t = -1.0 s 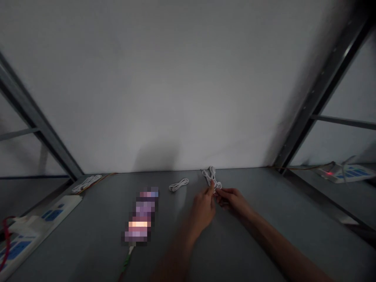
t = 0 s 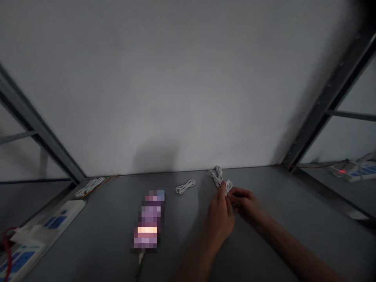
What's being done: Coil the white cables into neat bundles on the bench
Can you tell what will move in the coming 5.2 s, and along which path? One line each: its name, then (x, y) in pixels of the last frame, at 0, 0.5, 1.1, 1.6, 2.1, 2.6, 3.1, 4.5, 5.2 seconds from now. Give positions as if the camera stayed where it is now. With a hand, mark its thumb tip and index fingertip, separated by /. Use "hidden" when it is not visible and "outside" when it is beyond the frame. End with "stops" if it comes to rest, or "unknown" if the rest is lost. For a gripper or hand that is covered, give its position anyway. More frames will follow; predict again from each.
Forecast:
coiled white cable: (228, 187) (223, 198) (223, 200) (219, 197) (223, 197) (222, 201) (220, 201) (223, 198) (224, 196)
left hand: (228, 200)/(225, 182) (225, 194)/(227, 193) (226, 199)/(226, 197) (222, 199)/(224, 195) (226, 199)/(226, 190) (224, 198)/(224, 196) (220, 199)/(217, 188) (230, 199)/(227, 203) (228, 198)/(230, 203)
right hand: (226, 195)/(228, 198) (223, 198)/(226, 204) (225, 202)/(229, 209) (224, 200)/(226, 206) (227, 200)/(230, 205) (228, 203)/(231, 208) (227, 205)/(230, 209) (228, 200)/(232, 205) (228, 199)/(229, 203)

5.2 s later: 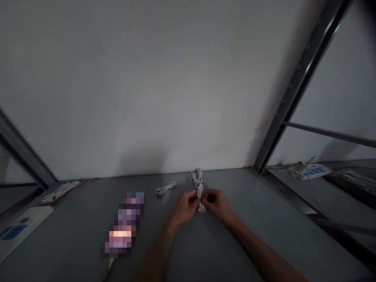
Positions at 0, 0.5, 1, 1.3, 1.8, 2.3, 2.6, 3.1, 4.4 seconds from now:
coiled white cable: (200, 197) (202, 196) (203, 196) (204, 192) (200, 197) (204, 198) (203, 196) (201, 196) (178, 194)
left hand: (203, 198)/(205, 203) (203, 198)/(207, 197) (198, 196)/(209, 192) (200, 191)/(205, 188) (203, 191)/(201, 198) (201, 198)/(204, 194) (195, 187)/(197, 187) (199, 196)/(205, 193) (177, 187)/(175, 182)
right hand: (204, 199)/(205, 203) (204, 197)/(206, 203) (205, 194)/(204, 199) (205, 191)/(209, 196) (200, 194)/(204, 201) (201, 193)/(204, 198) (202, 190)/(206, 196) (201, 192)/(203, 198) (202, 198)/(203, 204)

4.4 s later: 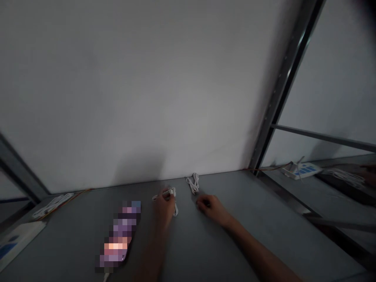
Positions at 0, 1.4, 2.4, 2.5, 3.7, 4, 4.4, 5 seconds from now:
coiled white cable: (174, 201) (166, 204) stops
coiled white cable: (196, 183) (196, 193) (194, 197) (194, 197) (196, 203) (197, 203) (191, 205) (195, 200)
left hand: (174, 194)/(171, 189) (186, 202)/(191, 202) (196, 199)/(197, 202) (197, 199)/(198, 203) (191, 198)/(194, 198) (197, 204)/(200, 199) (195, 197)/(189, 195) (197, 200)/(198, 200)
right hand: (198, 204)/(199, 210) (199, 202)/(197, 196) (197, 196)/(199, 201) (197, 195)/(200, 202) (197, 198)/(200, 205) (196, 200)/(200, 205) (194, 208)/(196, 212) (196, 201)/(201, 205)

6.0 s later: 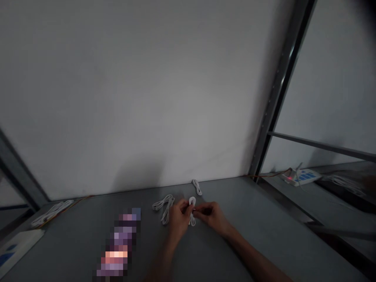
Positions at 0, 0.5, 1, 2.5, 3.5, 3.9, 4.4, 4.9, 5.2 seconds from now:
coiled white cable: (192, 211) (195, 216) (197, 218) (195, 217) (195, 217) (195, 217) (195, 215) (198, 208) (208, 197)
left hand: (195, 203)/(193, 207) (194, 206)/(194, 205) (196, 212)/(195, 212) (186, 213)/(189, 216) (187, 213)/(189, 216) (188, 211)/(190, 217) (186, 209)/(188, 215) (184, 204)/(186, 209) (183, 201)/(185, 204)
right hand: (192, 212)/(192, 215) (195, 208)/(195, 211) (200, 212)/(199, 213) (205, 215)/(205, 216) (203, 216)/(209, 211) (201, 210)/(205, 211) (197, 216)/(198, 214) (204, 212)/(200, 212) (208, 198)/(207, 201)

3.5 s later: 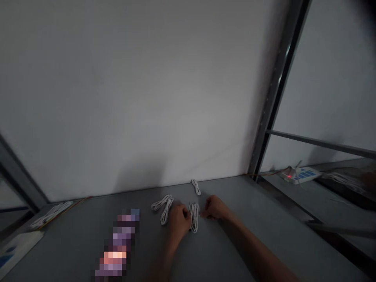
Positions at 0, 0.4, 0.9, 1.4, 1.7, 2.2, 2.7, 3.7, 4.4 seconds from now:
coiled white cable: (194, 217) (194, 217) (194, 216) (197, 208) (207, 197) (202, 201) stops
thin twist tie: hidden hidden hidden hidden (187, 206) (189, 204) (190, 204) (192, 206) (195, 211)
left hand: (186, 213)/(188, 217) (187, 212)/(189, 217) (185, 210)/(188, 215) (183, 205)/(186, 209) (182, 202)/(184, 204) (187, 201)/(188, 205) (189, 200)/(189, 204) (190, 203)/(189, 209) (188, 211)/(197, 211)
right hand: (203, 216)/(208, 211) (200, 210)/(204, 211) (196, 216)/(197, 215) (203, 212)/(199, 212) (207, 198)/(206, 201) (194, 207)/(198, 211) (193, 206)/(197, 214) (200, 209)/(201, 214) (201, 209)/(203, 215)

